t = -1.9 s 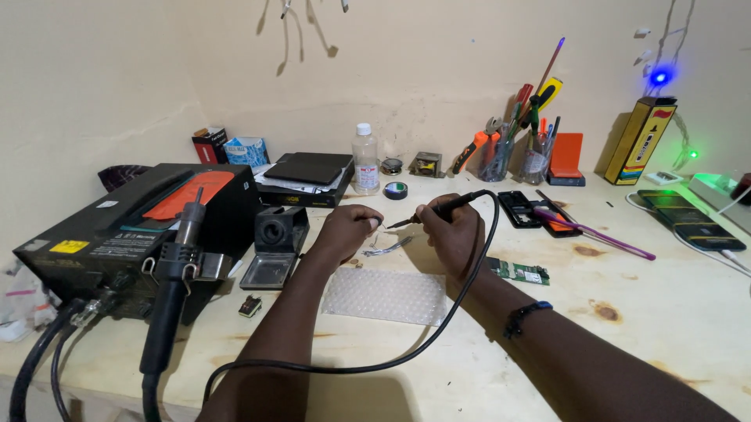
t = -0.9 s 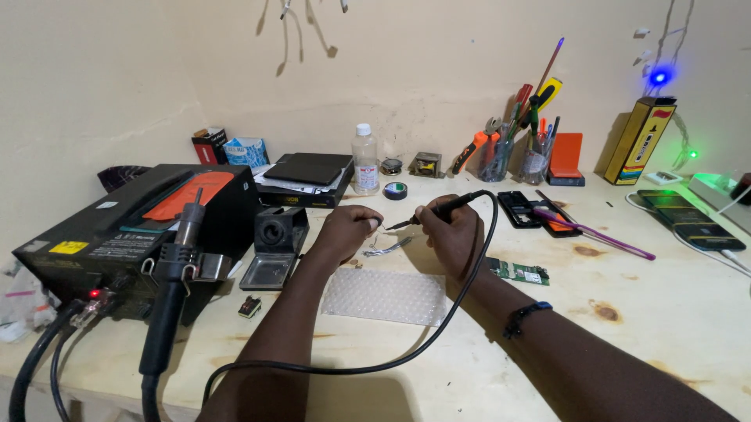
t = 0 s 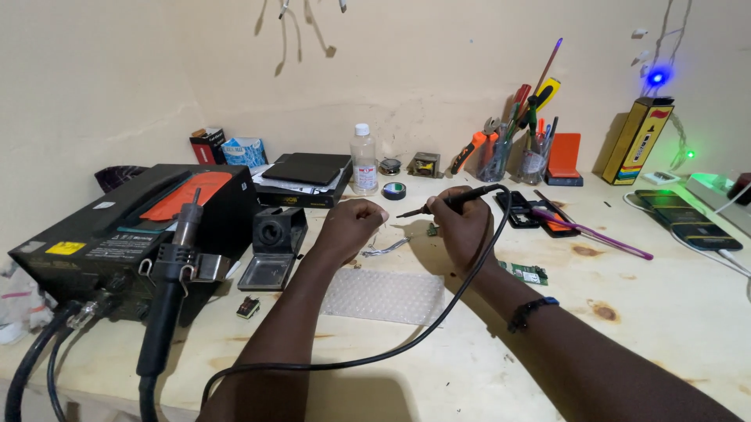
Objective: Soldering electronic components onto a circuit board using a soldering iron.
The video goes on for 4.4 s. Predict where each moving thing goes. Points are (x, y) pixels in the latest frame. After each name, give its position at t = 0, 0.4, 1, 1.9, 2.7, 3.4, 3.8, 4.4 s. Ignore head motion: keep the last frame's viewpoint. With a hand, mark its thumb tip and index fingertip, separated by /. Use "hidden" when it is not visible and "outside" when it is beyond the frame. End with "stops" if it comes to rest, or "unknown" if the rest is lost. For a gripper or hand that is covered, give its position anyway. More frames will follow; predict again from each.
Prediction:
black soldering iron: (446, 203) (447, 205) (464, 192) (536, 195) (538, 191) (491, 191) (461, 203) (498, 187)
small round black component with thin wires: hidden hidden hidden (470, 244) (480, 239) (420, 207) (422, 209) (458, 203)
left hand: (381, 215)/(386, 211) (383, 225)/(388, 219) (394, 216)/(398, 209) (380, 219)/(387, 217) (469, 240)/(472, 237) (418, 212)/(428, 206) (421, 209)/(427, 209) (452, 203)/(456, 204)
right hand: (433, 199)/(435, 204) (429, 205)/(431, 208) (442, 186)/(445, 190) (512, 189)/(509, 180) (525, 183)/(516, 181) (477, 190)/(469, 184) (452, 215)/(440, 200) (467, 209)/(469, 174)

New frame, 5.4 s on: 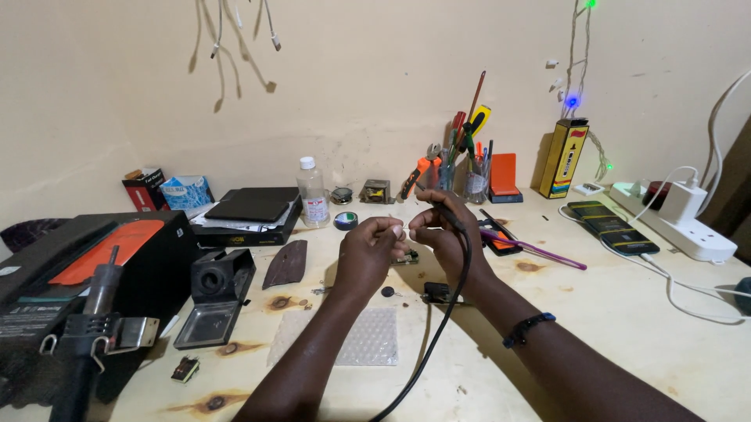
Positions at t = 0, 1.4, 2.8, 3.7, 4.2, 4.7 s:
black soldering iron: (442, 210) (429, 213) (395, 242) (392, 244) (389, 247) (385, 251)
small round black component with thin wires: (401, 233) hidden (357, 274) (358, 274) (356, 277) (355, 279)
left hand: (398, 229)/(401, 225) (357, 230)/(363, 222) (359, 273)/(360, 265) stops
right hand: (411, 235)/(418, 193) (416, 216)/(407, 197) (381, 231)/(380, 244) (375, 235)/(374, 246) (372, 240)/(373, 251) (366, 245)/(369, 251)

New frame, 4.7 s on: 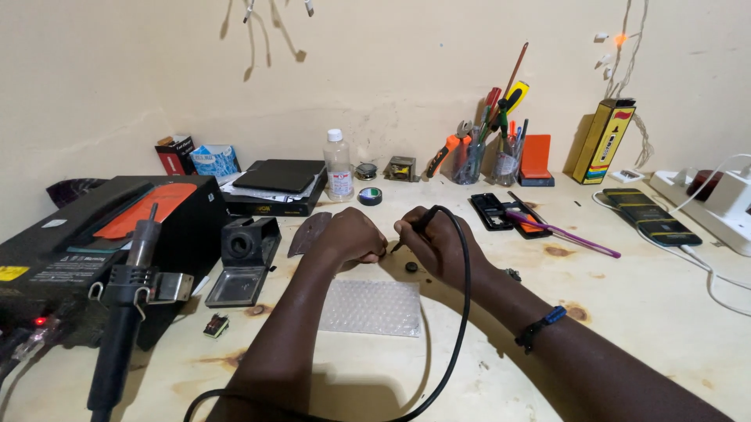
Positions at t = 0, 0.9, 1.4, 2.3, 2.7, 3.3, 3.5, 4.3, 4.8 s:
black soldering iron: (415, 227) (417, 226) (414, 228) (428, 219) (433, 216) (440, 212) (440, 212) (411, 214) (403, 218)
small round black component with thin wires: (383, 254) (383, 255) (381, 255) (381, 253) (380, 253) (381, 251) (381, 246) (340, 238) (342, 239)
left hand: (384, 250)/(384, 244) (385, 254)/(385, 245) (383, 255)/(385, 247) (379, 257)/(384, 248) (377, 258)/(381, 250) (380, 257)/(383, 249) (378, 251)/(382, 246) (335, 228)/(343, 229) (342, 236)/(346, 231)
right hand: (398, 220)/(399, 227) (399, 220)/(399, 228) (399, 222)/(398, 230) (411, 209)/(410, 220) (418, 207)/(416, 219) (437, 195)/(430, 215) (436, 196)/(430, 214) (402, 212)/(400, 217) (391, 210)/(388, 218)

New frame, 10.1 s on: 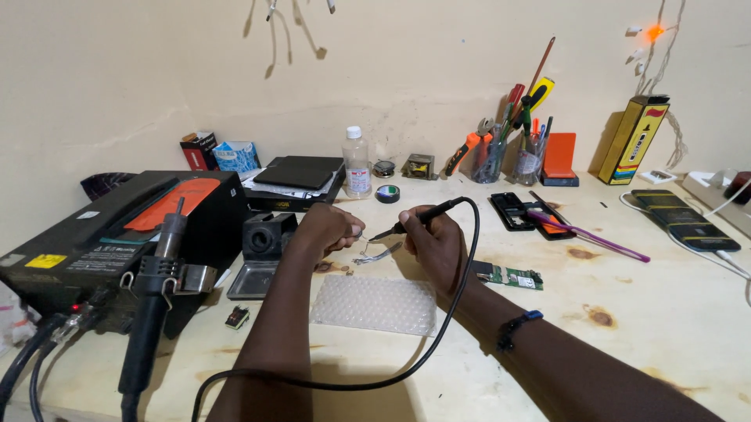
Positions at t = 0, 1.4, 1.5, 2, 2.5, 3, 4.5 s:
black soldering iron: (418, 219) (450, 199) (447, 199) (443, 200) (444, 200) (445, 201) (423, 197)
small round black component with thin wires: (358, 233) (407, 214) (411, 215) (412, 216) (413, 216) (417, 216) hidden
left hand: (357, 232)/(359, 227) (408, 216)/(411, 203) (410, 217)/(414, 202) (411, 219)/(414, 203) (411, 220)/(416, 204) (418, 226)/(420, 209) (318, 201)/(322, 193)
right hand: (404, 214)/(402, 222) (432, 208)/(433, 189) (428, 215)/(430, 190) (425, 221)/(426, 193) (426, 219)/(427, 192) (425, 217)/(428, 192) (415, 186)/(408, 198)

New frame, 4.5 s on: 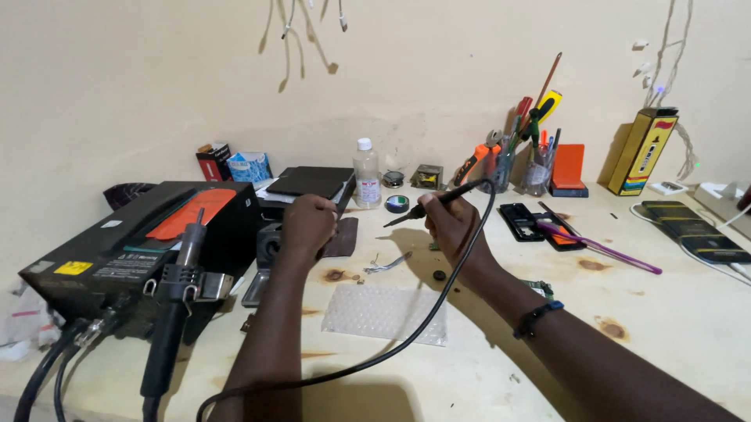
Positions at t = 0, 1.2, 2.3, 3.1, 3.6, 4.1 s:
black soldering iron: (432, 205) (438, 205) (439, 218) (430, 222) stops
left hand: (329, 209)/(333, 201) (335, 222)/(342, 224) (360, 230)/(361, 223) (371, 244)/(372, 237) stops
right hand: (425, 195)/(417, 206) (423, 195)/(426, 211) (433, 207)/(436, 221) (425, 210)/(427, 225) (421, 209)/(425, 226) (418, 210)/(423, 228)

